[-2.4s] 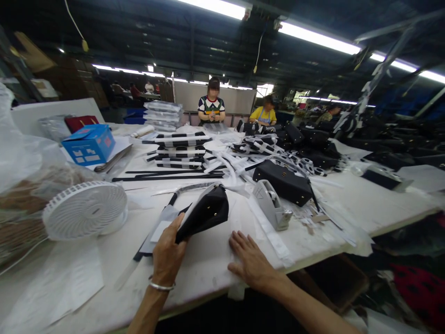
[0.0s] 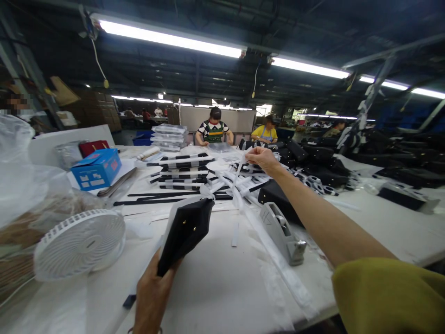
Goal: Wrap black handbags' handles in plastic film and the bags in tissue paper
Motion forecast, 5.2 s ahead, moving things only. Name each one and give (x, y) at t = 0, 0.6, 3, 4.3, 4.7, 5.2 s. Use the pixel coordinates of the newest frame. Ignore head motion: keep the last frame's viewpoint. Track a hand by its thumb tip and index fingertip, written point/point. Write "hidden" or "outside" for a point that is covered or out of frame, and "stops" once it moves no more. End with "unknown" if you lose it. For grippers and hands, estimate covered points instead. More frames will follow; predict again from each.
black handbag with white tissue padding: (185, 232) (187, 233) (206, 267) (205, 272) stops
white tissue strip: (238, 173) (220, 274) outside outside (227, 258) (223, 265)
left hand: (175, 258)/(169, 246) (177, 259)/(170, 242) (223, 305)/(223, 276) (221, 276)/(217, 269) (222, 276)/(223, 270) (221, 276)/(220, 267)
right hand: (243, 156)/(249, 155) (244, 311)/(230, 310) (218, 224)/(221, 221) (234, 267)/(222, 248) (241, 255)/(226, 257) (222, 253)/(220, 245)

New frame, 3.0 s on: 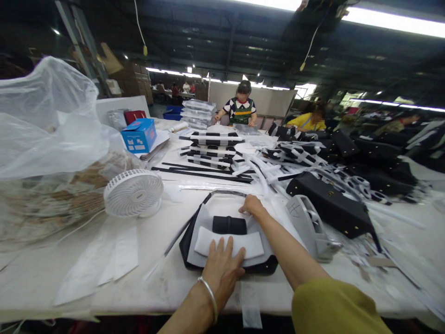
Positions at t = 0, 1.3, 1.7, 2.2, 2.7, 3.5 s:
white tissue strip: (250, 299) (250, 299) (250, 235) (249, 241) (247, 247) (250, 251)
left hand: (242, 272)/(244, 249) (243, 249)/(239, 242) (244, 249)/(245, 244) (243, 248)/(242, 241) (243, 249)/(247, 245) (249, 269)/(254, 262)
right hand: (240, 203)/(243, 202) (257, 245)/(246, 225) (266, 237)/(250, 234) (250, 230)/(247, 223) (251, 269)/(247, 264) (266, 266)/(260, 264)

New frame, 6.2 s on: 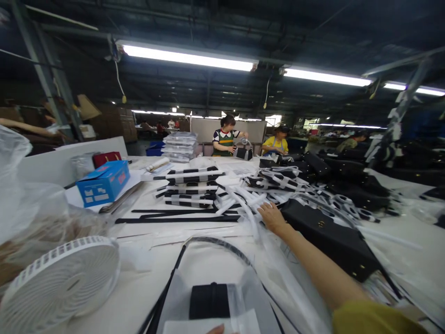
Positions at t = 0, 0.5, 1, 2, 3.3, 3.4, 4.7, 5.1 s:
black handbag with white tissue padding: hidden hidden (210, 326) outside outside outside (214, 333) (214, 332)
white tissue strip: hidden hidden (241, 321) outside outside outside outside outside
white tissue strip: (256, 204) (252, 201) (264, 231) outside stops
right hand: (266, 215)/(258, 211) (259, 203)/(254, 201) unknown

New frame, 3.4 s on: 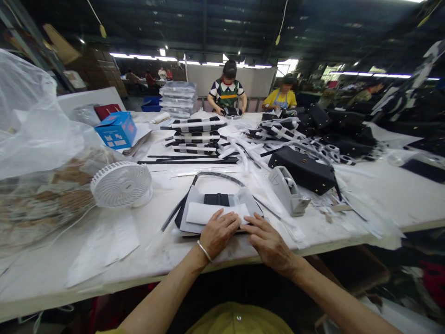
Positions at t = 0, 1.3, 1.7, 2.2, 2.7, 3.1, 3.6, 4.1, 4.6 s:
piece of clear tape: hidden hidden hidden hidden hidden hidden hidden (299, 196) (308, 201)
right hand: (252, 240)/(245, 245) (247, 229)/(243, 231) (244, 219)/(242, 222) (240, 214)/(241, 219) (239, 215)/(242, 219) (239, 214)/(243, 217) (274, 192)/(273, 193) (296, 186)/(297, 193) (311, 202)/(316, 208)

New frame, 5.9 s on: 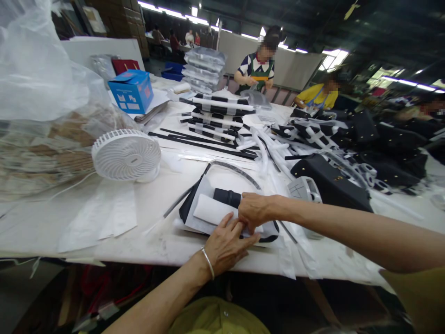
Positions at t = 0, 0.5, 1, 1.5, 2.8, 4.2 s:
white tissue strip: (248, 227) (257, 220) (255, 213) hidden (245, 219) (245, 219)
left hand: (248, 254)/(261, 236) (247, 253)/(261, 234) (252, 257)/(254, 226) (253, 257)/(250, 236) (209, 220)/(211, 207) (201, 237)/(203, 239)
right hand: (252, 231)/(252, 226) (242, 228)/(243, 215) (248, 200)/(248, 200) (246, 200)/(240, 189) (239, 237)/(239, 213) (214, 228)/(214, 213)

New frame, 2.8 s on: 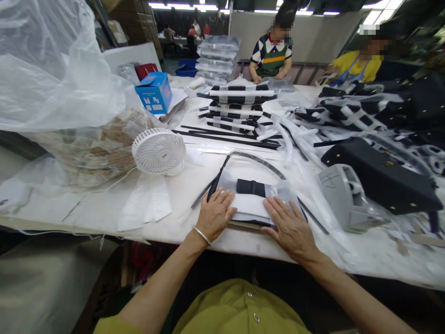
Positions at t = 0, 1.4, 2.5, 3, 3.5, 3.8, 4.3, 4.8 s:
left hand: (234, 209)/(235, 197) (228, 224)/(230, 225) (227, 227)/(233, 213) (225, 226)/(233, 213) (226, 225)/(234, 212) (226, 224)/(234, 214) (225, 224)/(231, 209) (226, 224)/(232, 213)
right hand: (264, 225)/(263, 202) (240, 217)/(239, 202) (234, 223)/(228, 209) (269, 194)/(271, 184) (271, 192)/(273, 185) (268, 193)/(272, 188) (243, 215)/(238, 201) (241, 218)/(240, 202)

